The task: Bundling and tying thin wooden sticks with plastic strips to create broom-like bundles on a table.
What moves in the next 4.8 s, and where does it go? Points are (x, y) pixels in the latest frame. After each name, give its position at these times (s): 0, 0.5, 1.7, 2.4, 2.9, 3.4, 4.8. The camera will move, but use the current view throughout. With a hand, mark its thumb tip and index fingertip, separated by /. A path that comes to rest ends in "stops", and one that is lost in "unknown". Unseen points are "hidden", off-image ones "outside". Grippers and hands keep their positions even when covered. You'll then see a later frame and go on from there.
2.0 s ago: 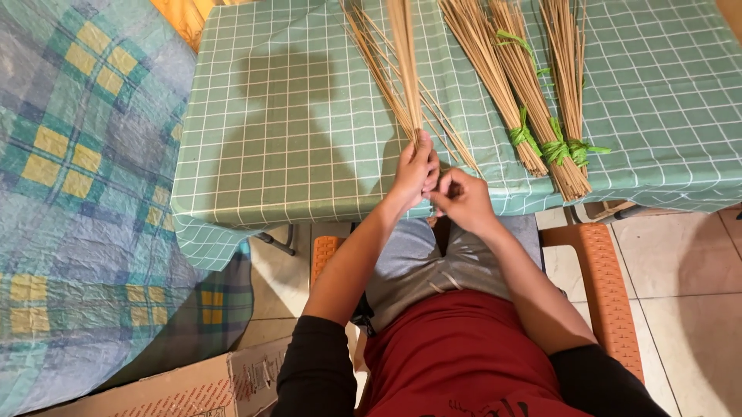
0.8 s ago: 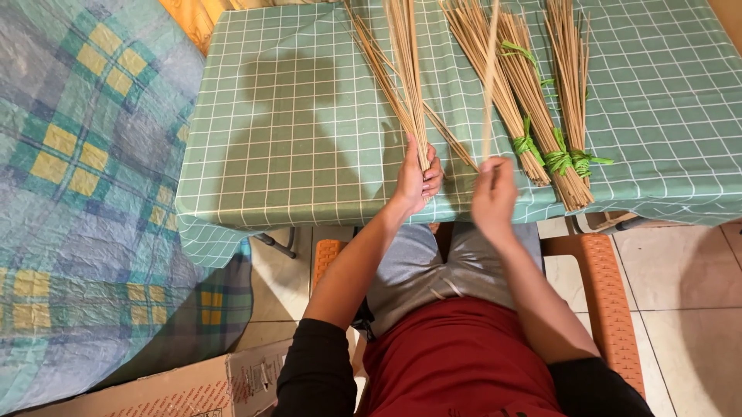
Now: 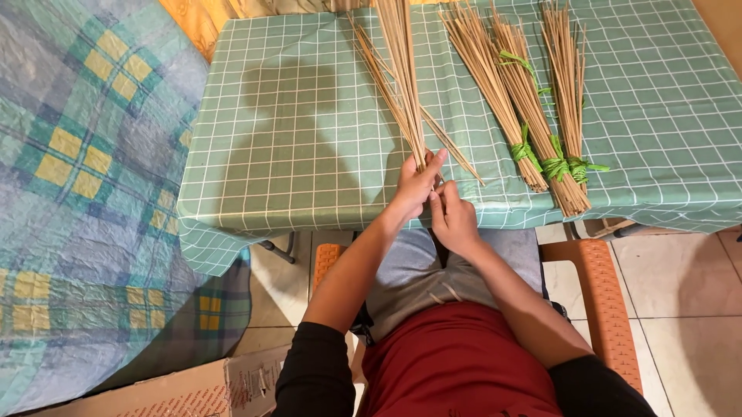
thin wooden stick: (432, 124) (432, 124) (458, 116) (379, 86) hidden hidden hidden
left hand: (444, 148)/(434, 164) (441, 148)/(432, 167) (398, 139)/(430, 161) (438, 147)/(434, 171) stops
right hand: (435, 194)/(437, 196) (431, 198)/(436, 196) (491, 164)/(488, 163) (429, 198)/(433, 192) unknown

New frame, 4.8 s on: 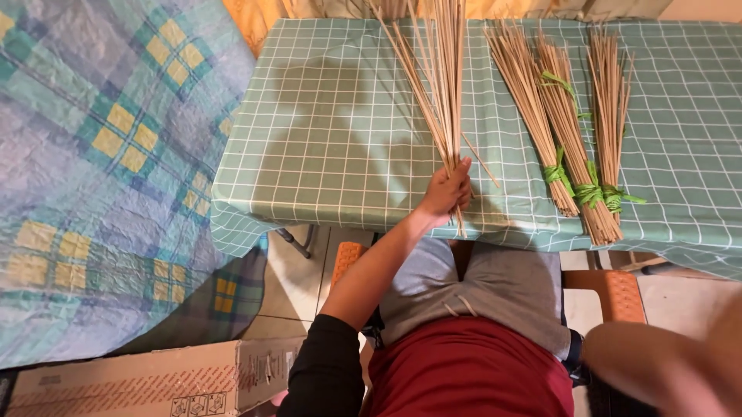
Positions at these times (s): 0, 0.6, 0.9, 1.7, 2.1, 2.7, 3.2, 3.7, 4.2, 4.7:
untied bunch of thin wooden sticks: (448, 102) (426, 84) (433, 85) (436, 89) (397, 81) (397, 83) (400, 87) (402, 89) (430, 92) (454, 102)
thin wooden stick: hidden hidden hidden hidden (432, 120) (439, 117) (443, 117) (486, 103) (488, 105) (400, 108)
left hand: (468, 158)/(460, 184) (455, 147)/(459, 171) (451, 145)/(457, 164) (438, 145)/(455, 168) (410, 138)/(427, 159) (410, 139)/(427, 159) (410, 140)/(427, 160) (410, 139)/(428, 159) (426, 141)/(446, 159) (468, 156)/(472, 177)
right hand: (604, 308)/(633, 401) (458, 240)/(466, 213) (444, 236)/(452, 217) (445, 225)/(460, 212) (460, 187)/(479, 165) (481, 179)/(492, 154) (488, 175)/(493, 174) (532, 170)/(530, 170) (532, 186)/(531, 185) (467, 213)/(465, 211)

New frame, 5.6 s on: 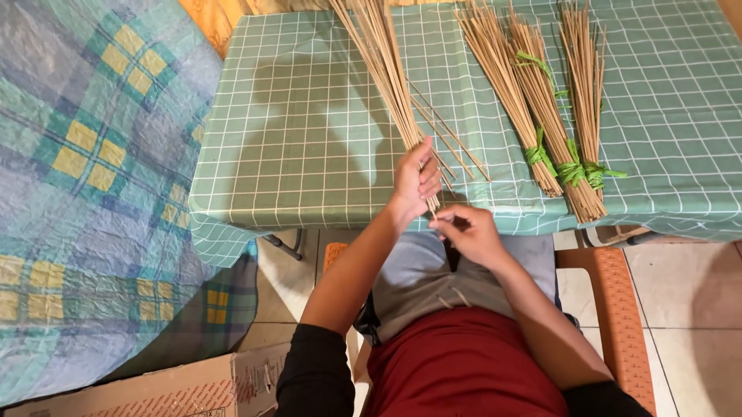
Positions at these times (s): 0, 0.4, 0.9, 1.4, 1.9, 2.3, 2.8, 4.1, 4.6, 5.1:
untied bunch of thin wooden sticks: (391, 90) (383, 82) (365, 87) (368, 85) (379, 85) (375, 85) (374, 84) (375, 87) (379, 87) (400, 86)
small bunch of loose wooden sticks: (434, 124) (434, 124) (419, 115) (422, 106) (423, 105) (423, 104) (428, 107) (424, 126) (433, 118) (533, 86)
left hand: (424, 133)/(424, 161) (417, 129)/(415, 155) (403, 128)/(402, 152) (405, 130)/(404, 153) (411, 131)/(410, 155) (410, 132)/(410, 155) (410, 132)/(408, 156) (413, 138)/(410, 161) (414, 138)/(411, 162) (430, 140)/(425, 163)
right hand: (432, 219)/(435, 217) (446, 192)/(460, 179) (461, 171)/(474, 153) (471, 162)/(481, 160) (469, 158)/(477, 160) (471, 159)/(479, 150) (482, 168)/(490, 171) (471, 169)/(477, 171) (479, 173)/(482, 164) (513, 162)/(505, 180)

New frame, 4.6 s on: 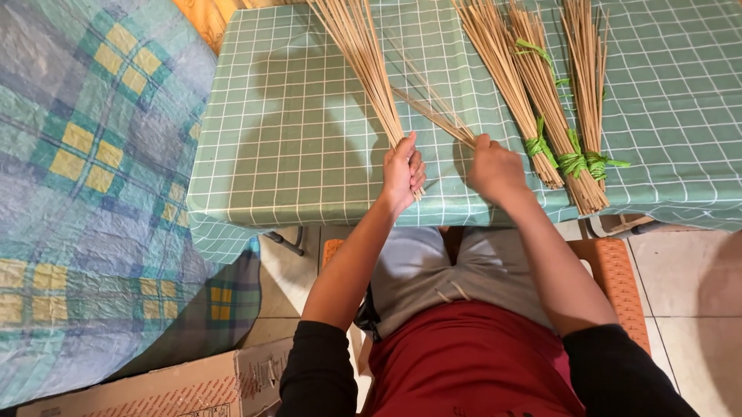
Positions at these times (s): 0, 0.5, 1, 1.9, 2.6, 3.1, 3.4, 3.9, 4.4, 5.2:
untied bunch of thin wooden sticks: (373, 80) (395, 78) (418, 78) (422, 44) outside outside (464, 13) (430, 34) (461, 33) (409, 51)
small bunch of loose wooden sticks: (427, 111) (516, 79) (423, 94) hidden hidden hidden hidden hidden hidden hidden
green plastic strip: (533, 49) (533, 49) (533, 49) (533, 49) (533, 49) (533, 49) (536, 59) (593, 16) outside (498, 152)
left hand: (410, 131)/(408, 156) (427, 132)/(423, 156) (461, 121)/(451, 141) (463, 70)/(462, 108) (524, 54)/(510, 86) (522, 71)/(501, 106) (517, 87)/(497, 119) (483, 123)/(463, 154) (481, 142)/(458, 170) (449, 129)/(463, 121)
right hand: (478, 165)/(482, 156) (512, 153)/(504, 172) (444, 182)/(444, 197) (543, 158)/(503, 139) (551, 108)/(536, 114) (538, 86)/(533, 91) (552, 60)/(550, 51) (593, 26)/(599, 31) outside (473, 157)/(478, 157)

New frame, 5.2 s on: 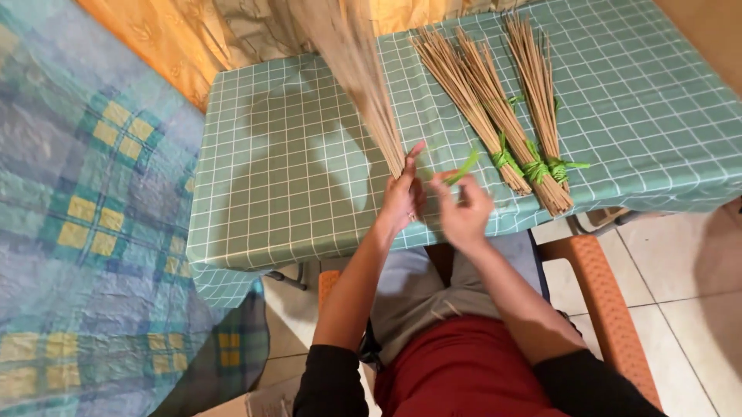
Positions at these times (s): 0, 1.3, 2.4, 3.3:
untied bunch of thin wooden sticks: (369, 98) (277, 117) (297, 117) (293, 110)
green plastic strip: (461, 170) (364, 166) (359, 180) (386, 159)
left hand: (412, 158)/(425, 149) (363, 152)/(366, 176) (380, 159)/(373, 179) (383, 163)/(374, 180)
right hand: (434, 180)/(438, 179) (456, 156)/(454, 141) (501, 137)/(500, 131) (515, 21)/(506, 31)

